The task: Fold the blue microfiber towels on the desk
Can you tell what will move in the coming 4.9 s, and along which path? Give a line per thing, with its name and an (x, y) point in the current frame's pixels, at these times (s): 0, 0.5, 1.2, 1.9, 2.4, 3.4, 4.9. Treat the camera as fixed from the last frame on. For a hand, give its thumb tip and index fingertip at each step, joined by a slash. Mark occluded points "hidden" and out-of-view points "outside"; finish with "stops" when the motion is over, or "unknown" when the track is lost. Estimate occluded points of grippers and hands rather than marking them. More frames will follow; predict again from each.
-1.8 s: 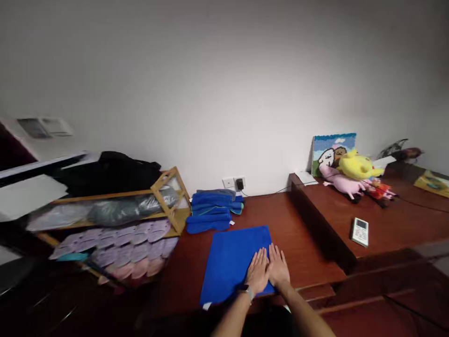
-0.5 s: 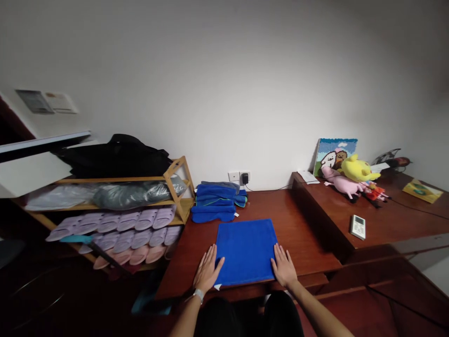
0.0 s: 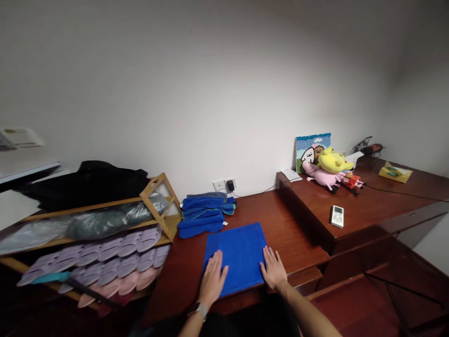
left hand: (226, 267)/(221, 251) (239, 273)/(235, 257) (211, 287)/(206, 269) unknown
right hand: (261, 262)/(264, 248) (261, 263)/(263, 249) (261, 262)/(264, 250) (260, 252)/(262, 242) (260, 252)/(261, 241) (260, 252)/(262, 240) (257, 240)/(260, 231)

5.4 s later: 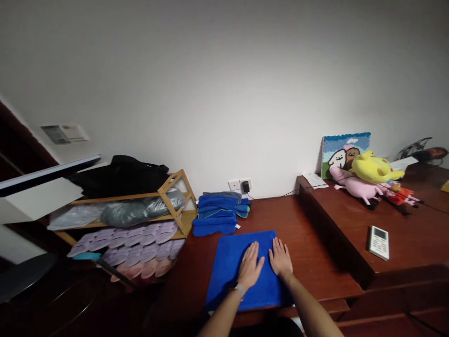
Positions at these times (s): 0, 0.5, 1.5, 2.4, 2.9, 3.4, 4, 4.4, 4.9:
left hand: (262, 258)/(259, 242) (257, 261)/(253, 244) (212, 260)/(212, 252) (269, 243)/(266, 232) (244, 246)/(242, 233) (211, 270)/(209, 261) (206, 278)/(209, 272) (258, 278)/(258, 262) (254, 295)/(249, 273)
right hand: (270, 249)/(274, 239) (271, 251)/(274, 240) (272, 240)/(274, 231) (269, 240)/(271, 231) (269, 239)/(272, 230) (270, 240)/(272, 233) (274, 280)/(277, 264) stops

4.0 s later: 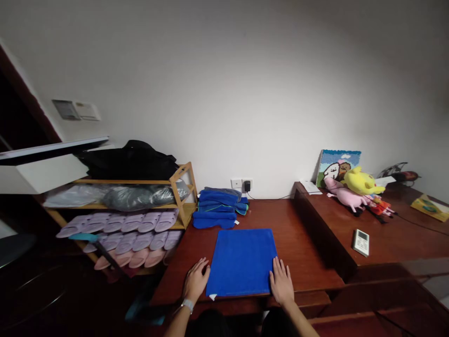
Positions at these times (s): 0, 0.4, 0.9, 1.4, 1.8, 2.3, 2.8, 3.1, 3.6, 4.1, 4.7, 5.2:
left hand: (207, 266)/(209, 262) (257, 268)/(257, 254) (251, 284)/(248, 264) (214, 285)/(211, 270) (216, 261)/(212, 253) (216, 263)/(212, 254) (215, 263)/(212, 254) (214, 258)/(212, 250) (269, 263)/(267, 249) (221, 264)/(215, 252) (217, 266)/(213, 253) (217, 266)/(214, 252)
right hand: (270, 272)/(273, 259) (270, 271)/(274, 258) (270, 271)/(274, 259) (271, 272)/(275, 259) (271, 272)/(275, 259) (273, 258)/(275, 248) (269, 255)/(273, 244) (269, 255)/(273, 245) (269, 257)/(271, 246) (269, 256)/(272, 245) (269, 256)/(272, 246) (267, 245)/(271, 236)

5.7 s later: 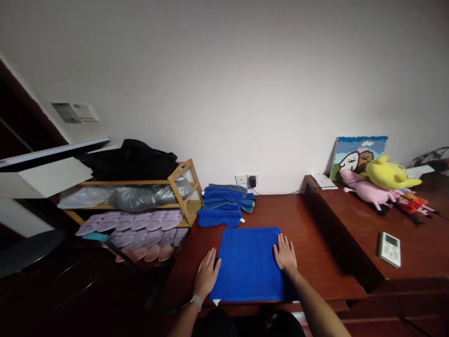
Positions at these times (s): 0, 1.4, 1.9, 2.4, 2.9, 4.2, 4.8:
left hand: (220, 259)/(218, 247) (220, 250)/(217, 241) (217, 250)/(217, 243) (217, 250)/(217, 243) (231, 244)/(232, 235) (233, 238)/(229, 227) (273, 241)/(270, 228)

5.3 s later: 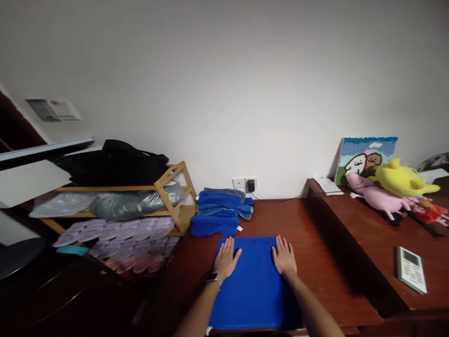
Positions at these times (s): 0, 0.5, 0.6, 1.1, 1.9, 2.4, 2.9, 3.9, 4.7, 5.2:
left hand: (240, 250)/(234, 237) (222, 254)/(217, 245) (218, 261)/(213, 252) (215, 268)/(211, 259) (216, 267)/(211, 257) (274, 264)/(272, 248) (230, 258)/(223, 247) (221, 259)/(218, 247) (279, 278)/(275, 258) (205, 281)/(201, 265)

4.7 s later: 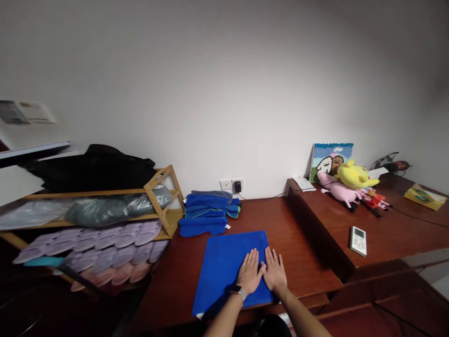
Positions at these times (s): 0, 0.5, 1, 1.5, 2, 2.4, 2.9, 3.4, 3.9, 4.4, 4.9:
left hand: (263, 266)/(260, 250) (195, 279)/(191, 265) (194, 276)/(191, 265) (195, 272)/(195, 260) (265, 279)/(264, 260) (208, 284)/(205, 267) (200, 287)/(200, 273) (201, 284)/(201, 271) (261, 296)/(260, 273) (208, 305)/(205, 284) (195, 327)/(202, 311)
right hand: (263, 263)/(265, 250) (262, 263)/(266, 250) (262, 269)/(267, 256) (263, 271)/(268, 256) (264, 273)/(266, 258) unknown

